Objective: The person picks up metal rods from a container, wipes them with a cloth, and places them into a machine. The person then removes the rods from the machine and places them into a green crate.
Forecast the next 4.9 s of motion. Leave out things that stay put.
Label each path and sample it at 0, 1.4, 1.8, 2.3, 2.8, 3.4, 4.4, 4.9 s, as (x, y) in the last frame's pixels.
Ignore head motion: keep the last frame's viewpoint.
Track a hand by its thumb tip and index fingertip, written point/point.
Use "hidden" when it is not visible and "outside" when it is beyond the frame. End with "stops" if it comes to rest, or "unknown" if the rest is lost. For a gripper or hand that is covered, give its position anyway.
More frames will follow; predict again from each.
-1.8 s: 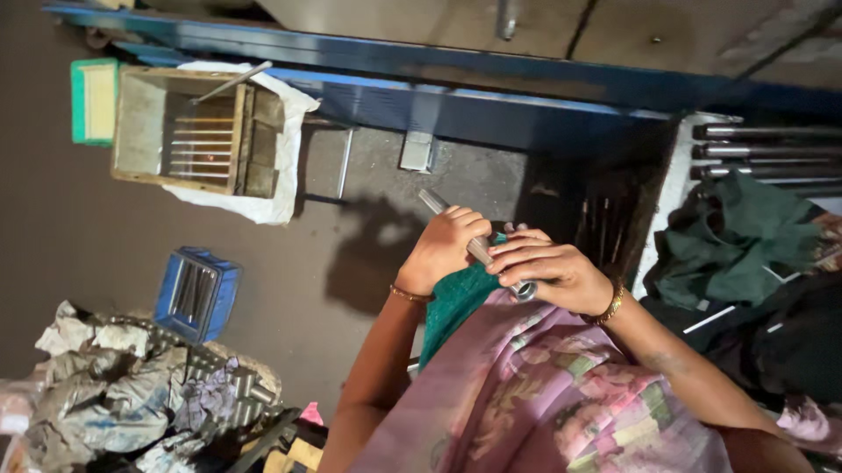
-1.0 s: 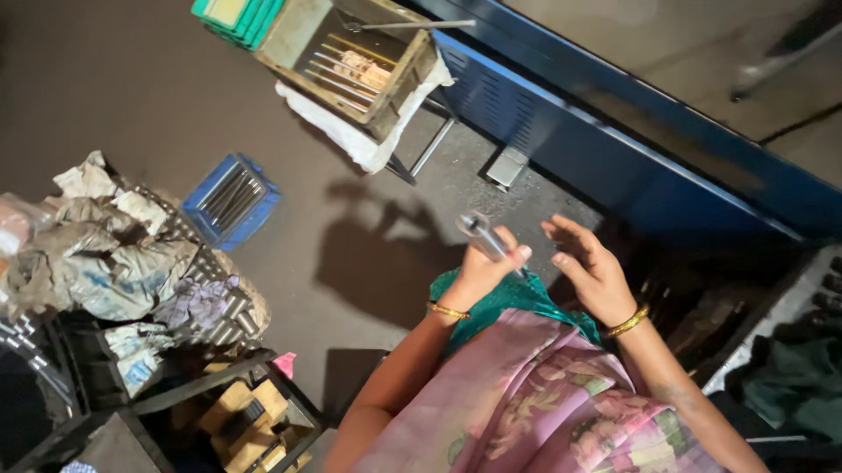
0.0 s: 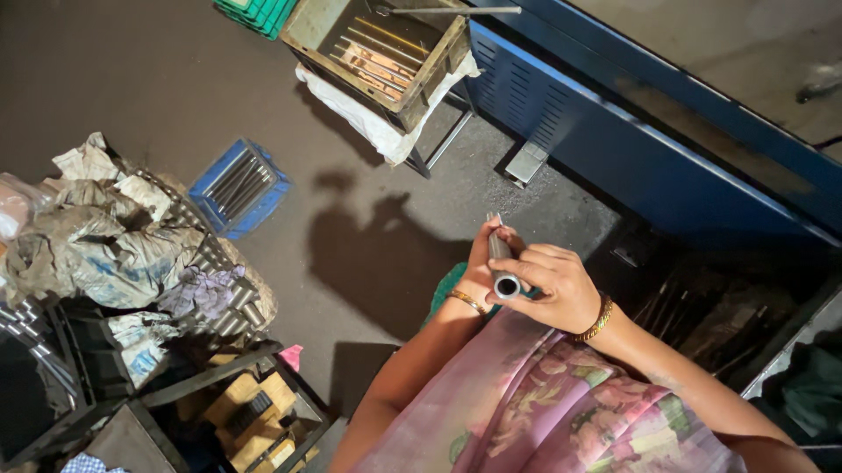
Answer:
steel tube: (501, 255) (487, 239) (471, 234) (463, 232) (444, 212) (488, 229) (502, 257) (421, 221)
left hand: (499, 216)/(499, 231) (468, 210)/(475, 223) (454, 199)/(460, 213) (445, 201)/(449, 217) (445, 198)/(452, 209) (503, 213)/(492, 220) (567, 291)/(533, 289) (400, 186)/(397, 203)
right hand: (493, 300)/(495, 265) (540, 223)/(477, 215) (563, 277)/(491, 226) (536, 293)/(517, 277) (521, 263)/(516, 222) (516, 264)/(529, 253) (472, 253)/(468, 232) (500, 248)/(493, 228)

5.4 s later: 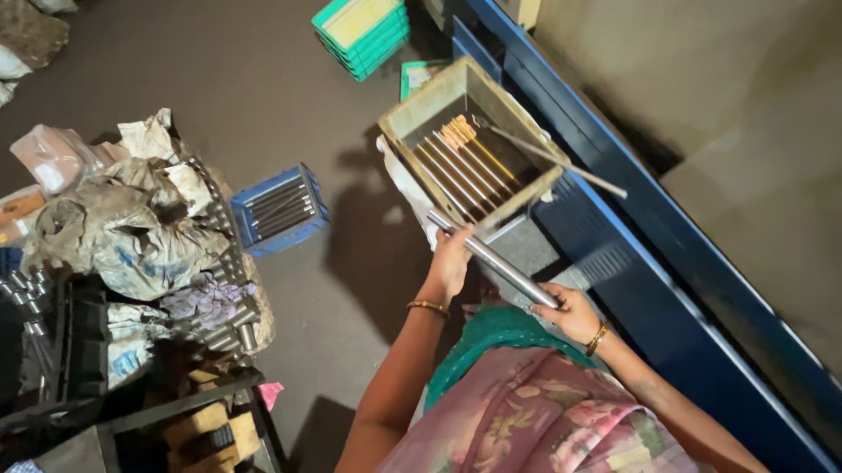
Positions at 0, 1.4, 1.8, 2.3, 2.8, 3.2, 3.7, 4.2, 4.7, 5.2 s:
steel tube: (493, 260) (504, 156) (499, 148) (499, 148) (499, 148) (499, 148) (499, 148) (499, 148) hidden hidden
left hand: (466, 229)/(460, 223) (467, 253)/(448, 226) (479, 264)/(449, 227) (478, 250)/(449, 217) (430, 319)/(414, 305) (395, 368)/(388, 363) (480, 220)/(484, 209) (455, 176)/(434, 160) (465, 179)/(448, 156) (465, 177)/(448, 156)
right hand: (534, 307)/(532, 290) (535, 190)/(534, 179) (534, 187)/(527, 179) (540, 222)/(528, 203) (586, 289)/(595, 259) (613, 373)/(619, 353) (565, 259)/(561, 244) (501, 177)/(494, 160) (477, 144)/(466, 123) (471, 134)/(462, 131)

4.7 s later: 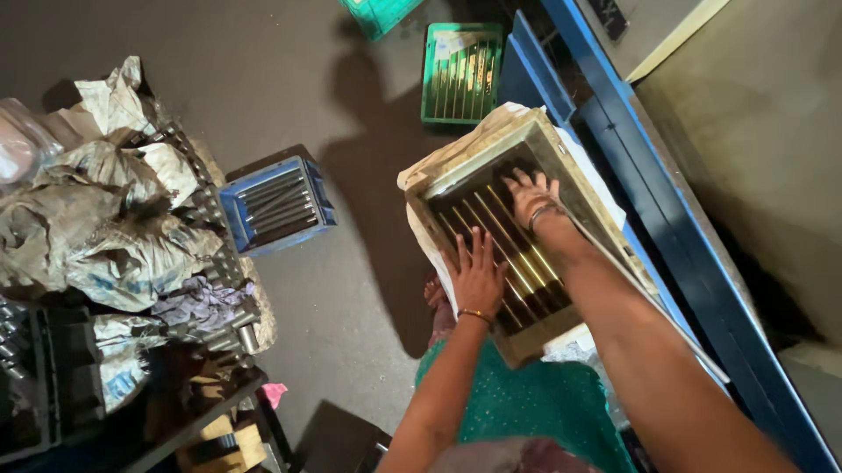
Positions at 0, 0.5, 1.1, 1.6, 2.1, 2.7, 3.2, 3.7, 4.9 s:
pair of steel tubes: (539, 243) (531, 236) (537, 235) (545, 197) (522, 139) (523, 122) stops
pair of steel tubes: (513, 246) (513, 246) (513, 246) (513, 246) (513, 246) (513, 246) (513, 246) (502, 242) (579, 271)
right hand: (519, 206)/(506, 174) (511, 185)/(498, 175) (510, 199)/(513, 185) (534, 159)/(546, 147) (527, 82)/(547, 67) (519, 90)/(541, 55) (490, 208)/(472, 186) (486, 202)/(474, 184) (571, 230)/(590, 212)

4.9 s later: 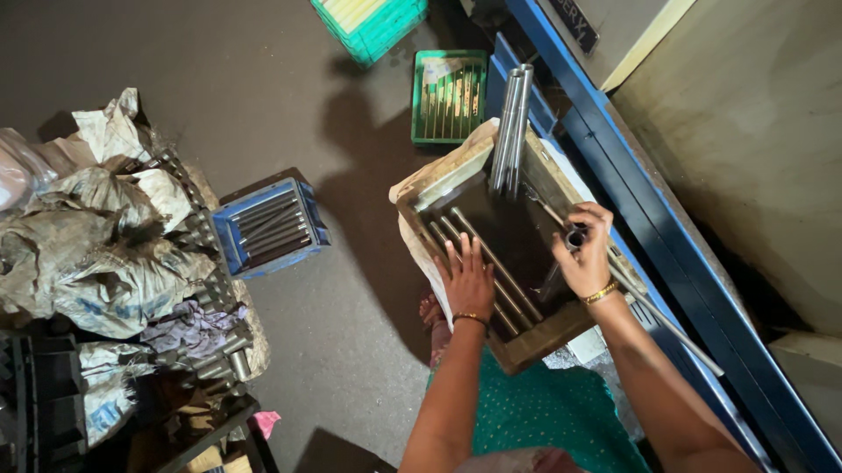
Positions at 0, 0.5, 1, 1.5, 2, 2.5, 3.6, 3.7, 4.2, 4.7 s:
pair of steel tubes: (562, 263) (596, 267) (625, 293) (623, 302) stops
bunch of steel tubes: (492, 267) (492, 267) (492, 267) (492, 267) (492, 267) (483, 272) (495, 228) (497, 200) (490, 163) (499, 153)
left hand: (491, 264)/(474, 236) (489, 263)/(471, 236) (482, 265)/(470, 237) (472, 273)/(471, 237) (475, 285)/(470, 247) stops
right hand: (556, 234)/(572, 215) (606, 265)/(631, 254) (655, 314)/(693, 291) (662, 298)/(676, 286) (464, 241)/(450, 219) (456, 227)/(445, 219) (495, 194)/(512, 182) (500, 171)/(520, 163) (491, 123)/(520, 113) (497, 139)/(499, 88)

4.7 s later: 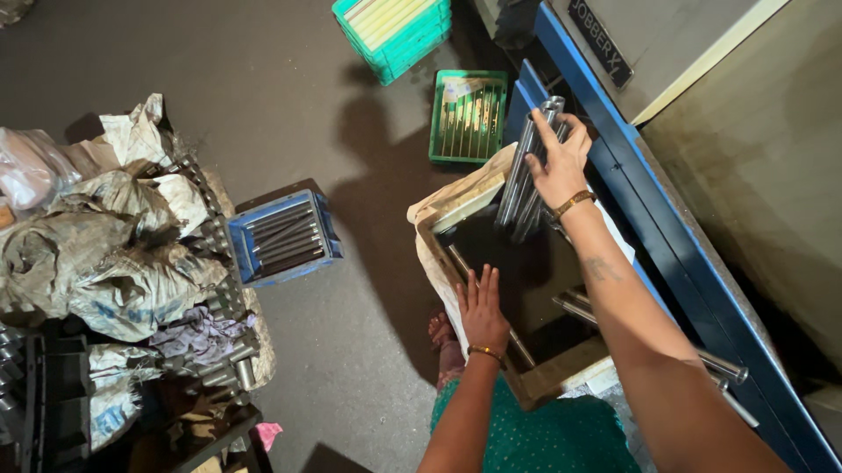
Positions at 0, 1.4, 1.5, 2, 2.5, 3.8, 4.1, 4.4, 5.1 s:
steel tube: (492, 306) (492, 306) (492, 306) (492, 306) (491, 306) (539, 264) (549, 212) (543, 202) (536, 181)
left hand: (490, 306)/(493, 268) (489, 309)/(495, 269) (490, 309)/(497, 272) (500, 303)/(501, 302) stops
right hand: (527, 162)/(534, 113) (554, 164)/(593, 109) (558, 164)/(582, 125) (476, 274)/(449, 249) (461, 257)/(452, 248) (562, 240)/(584, 226) (553, 192)/(576, 178) (542, 178)/(564, 163) (552, 184)/(554, 140)

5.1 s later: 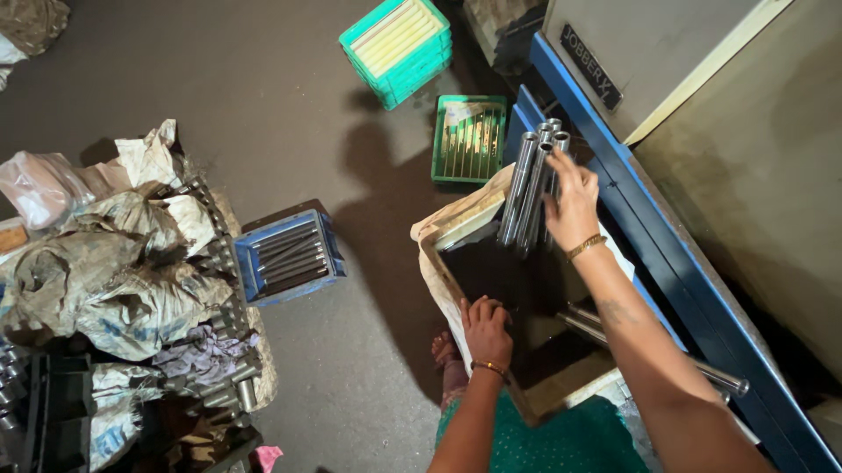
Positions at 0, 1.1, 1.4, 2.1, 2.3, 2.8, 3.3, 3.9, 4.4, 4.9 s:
left hand: (500, 318)/(505, 319) (509, 314)/(510, 300) (530, 329)/(529, 313) (549, 385)/(554, 370) (536, 394)/(536, 372) (538, 421)/(538, 392) (539, 442)/(548, 419) outside outside outside
right hand: (549, 200)/(549, 158) (581, 334)/(576, 315) (585, 325)/(581, 316) (578, 351)/(581, 315) (545, 379)/(559, 333) (578, 423)/(580, 383) (607, 414)/(623, 393) outside outside outside

